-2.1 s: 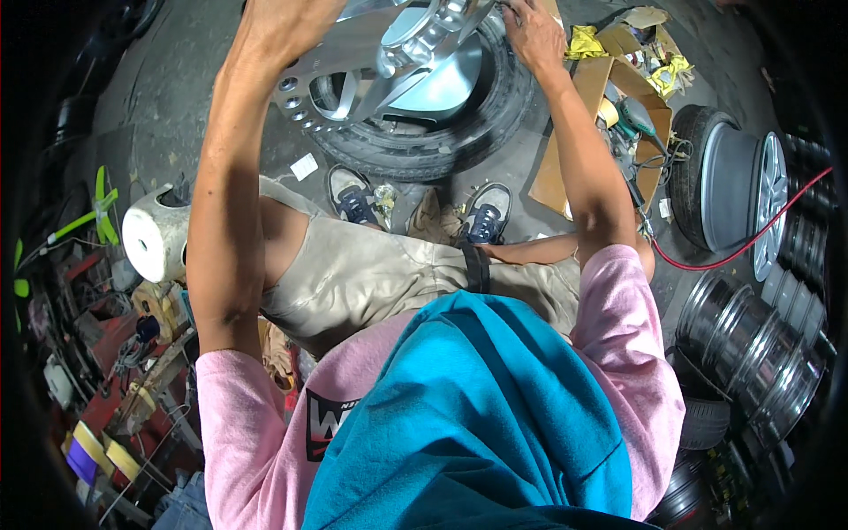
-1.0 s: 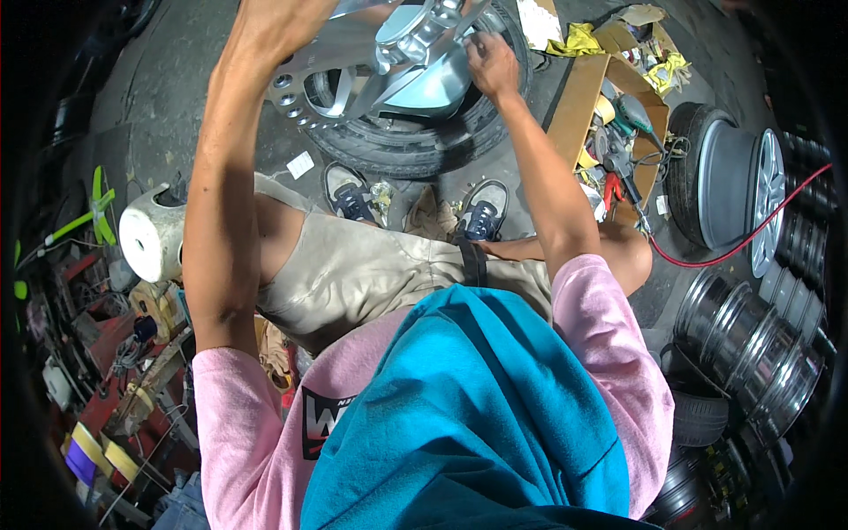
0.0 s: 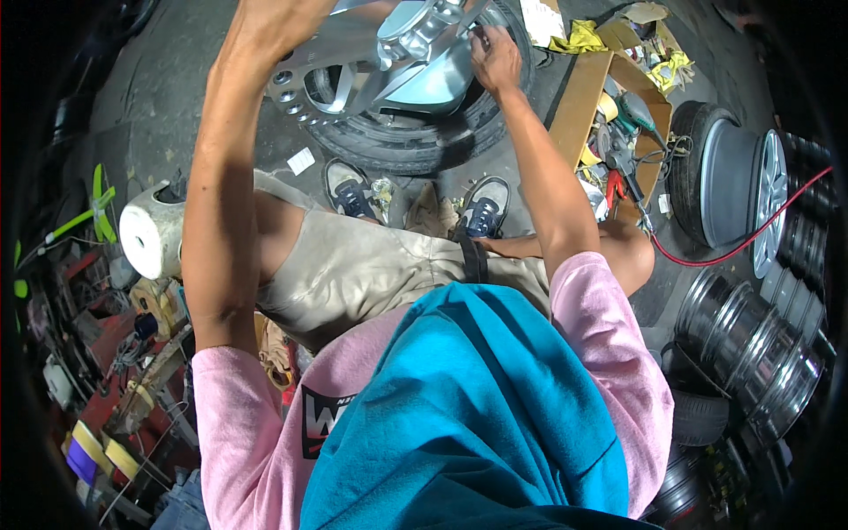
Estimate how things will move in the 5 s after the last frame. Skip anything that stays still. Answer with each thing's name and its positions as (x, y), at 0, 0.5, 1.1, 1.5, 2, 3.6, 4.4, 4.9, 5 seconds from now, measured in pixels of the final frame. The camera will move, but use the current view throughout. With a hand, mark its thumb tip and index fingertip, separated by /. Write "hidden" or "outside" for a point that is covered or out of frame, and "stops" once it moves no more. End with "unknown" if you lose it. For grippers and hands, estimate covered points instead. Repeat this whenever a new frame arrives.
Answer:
silver five-spoke wheel face: (405, 32) (400, 30) (413, 28) (414, 16) (408, 13) (431, 16) (424, 15) stops
thin metal scraper tool: (481, 38) (469, 44) (504, 30) (528, 21) outside outside outside outside outside
right hand: (469, 39)/(475, 34) (465, 42)/(469, 39) (467, 45)/(461, 53) (497, 10)/(503, 23) outside outside outside outside/(483, 13) outside/(469, 19)

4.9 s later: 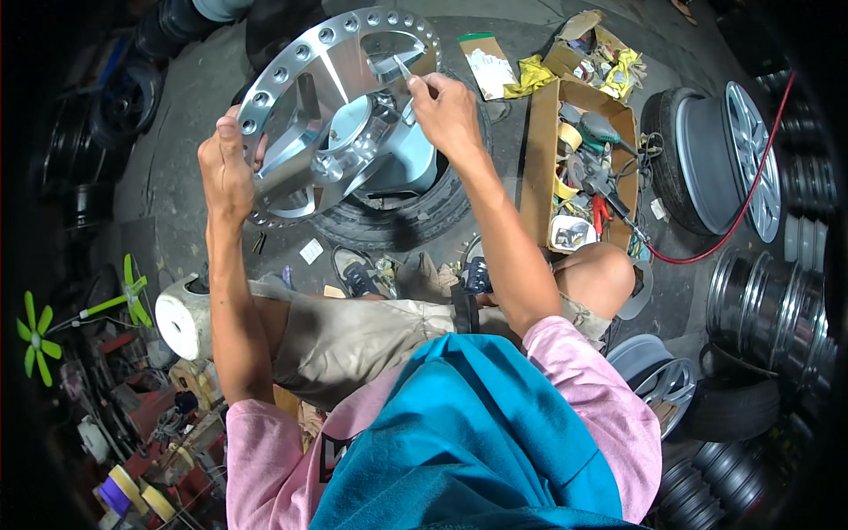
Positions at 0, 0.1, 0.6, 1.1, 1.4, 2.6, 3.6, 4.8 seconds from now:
silver five-spoke wheel face: (350, 125) (350, 124) (347, 122) (345, 125) (346, 122) (350, 122) (327, 110) (399, 141)
thin metal scraper tool: (411, 78) (396, 85) (392, 95) (351, 113) (331, 145) (363, 95) (454, 155) (528, 179)
left hand: (222, 116)/(264, 107) (222, 116)/(264, 109) (231, 111)/(268, 107) (239, 104)/(277, 106) (240, 101)/(274, 97) (249, 89)/(268, 117) (213, 64)/(251, 86) (294, 180)/(330, 186)
right hand: (409, 81)/(413, 96) (398, 87)/(402, 106) (384, 60)/(366, 76) (346, 124)/(358, 123) (333, 148)/(342, 157) (358, 97)/(374, 103) (424, 158)/(439, 173) (504, 166)/(507, 181)

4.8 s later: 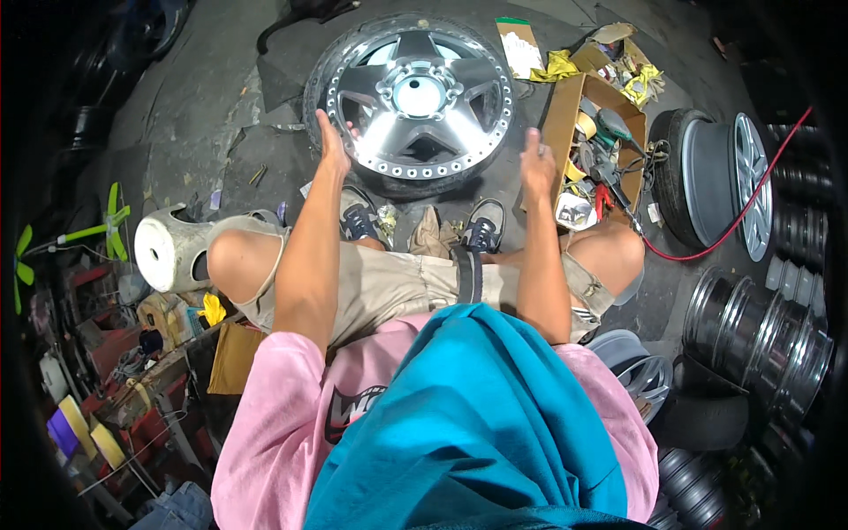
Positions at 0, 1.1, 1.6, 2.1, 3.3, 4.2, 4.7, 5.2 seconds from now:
thin metal scraper tool: (541, 150) (478, 161) (461, 159) (474, 159) (426, 169) (455, 172) (491, 158) (476, 158)
crumpled beige rag: (431, 233) hidden hidden hidden (409, 209) (397, 208) hidden hidden
left hand: (310, 112)/(344, 125) (461, 237)/(441, 224) (445, 203)/(427, 188) (460, 206)/(450, 197) (440, 249)/(421, 248) (422, 161)/(402, 161) (432, 192)/(409, 191) (453, 206)/(432, 185)
right hand: (521, 132)/(519, 150) (475, 164)/(475, 153) (467, 168)/(468, 156) (479, 168)/(475, 155) (424, 171)/(428, 165) (443, 179)/(443, 171) (484, 166)/(480, 155) (475, 164)/(469, 152)

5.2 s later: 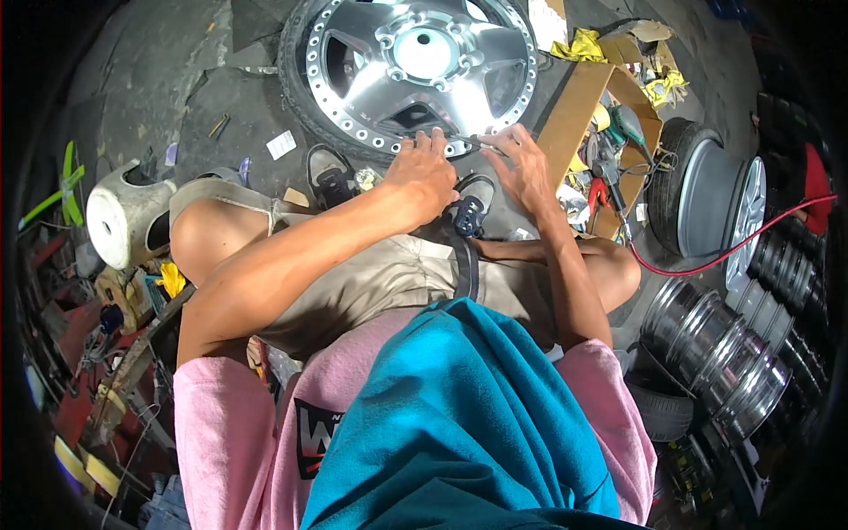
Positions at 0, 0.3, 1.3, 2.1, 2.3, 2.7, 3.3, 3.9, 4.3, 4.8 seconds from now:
thin metal scraper tool: (490, 146) (495, 125) (539, 61) (545, 66) (541, 65) stops
left hand: (454, 197)/(432, 166) (451, 188)/(429, 163) (444, 177)/(423, 159) (439, 179)/(420, 158) stops
right hand: (487, 152)/(484, 137) (503, 135)/(500, 123) (543, 57)/(544, 50) (554, 69)/(557, 62) (551, 70)/(551, 60) (552, 68)/(547, 55) stops

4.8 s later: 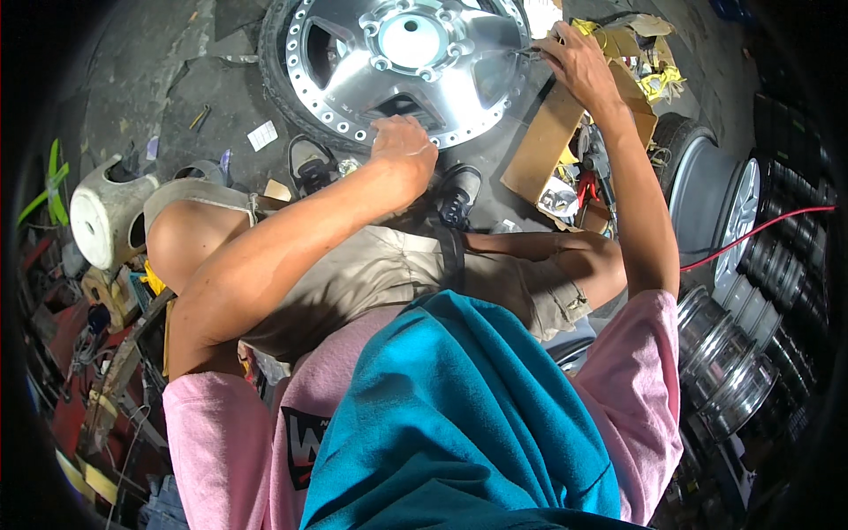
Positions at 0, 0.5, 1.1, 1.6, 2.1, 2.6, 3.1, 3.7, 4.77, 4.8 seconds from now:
thin metal scraper tool: (533, 50) (538, 53) (573, 133) (590, 155) (626, 170) (602, 188) (526, 126) (390, 21) (376, 26) (377, 26)
left hand: (421, 171)/(401, 151) (429, 174)/(413, 154) (414, 150)/(396, 139) (459, 168)/(438, 142) (370, 70)/(344, 30) (353, 75)/(369, 17) (355, 77)/(368, 24) (375, 81)/(359, 71) (379, 78)/(362, 62) (380, 78)/(363, 61)
right hand: (545, 56)/(542, 42) (548, 58)/(546, 45) (574, 141)/(578, 132) (587, 164)/(591, 156) (625, 185)/(631, 170) (601, 193)/(603, 189) (523, 134)/(523, 126) (391, 23)/(392, 19) (381, 28)/(383, 27) (381, 28)/(383, 26)

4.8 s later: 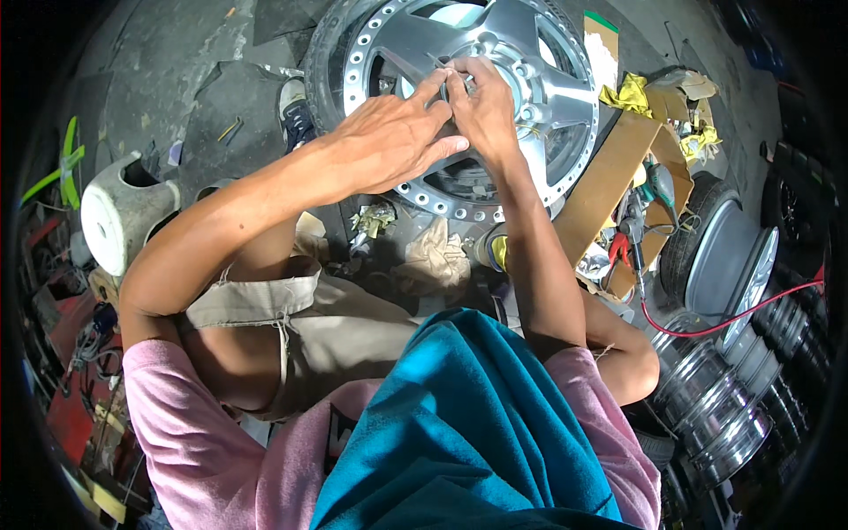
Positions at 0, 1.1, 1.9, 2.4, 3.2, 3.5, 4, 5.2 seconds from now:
thin metal scraper tool: (448, 69) (496, 52) (492, 43) (492, 44) (505, 49) (592, 86) (566, 119) (566, 123)
left hand: (455, 141)/(434, 113) (463, 98)/(429, 83) (473, 115)/(442, 98) (472, 117)/(441, 99) (468, 88)/(437, 72) (432, 31)/(428, 9) (436, 28)/(414, 24) (437, 33)/(421, 25)
right hand: (453, 73)/(454, 70) (494, 54)/(492, 57) (488, 48)/(487, 52) (486, 45)/(486, 49) (506, 44)/(500, 46) (592, 82)/(592, 79) (565, 124)/(568, 117) (568, 127)/(570, 116)

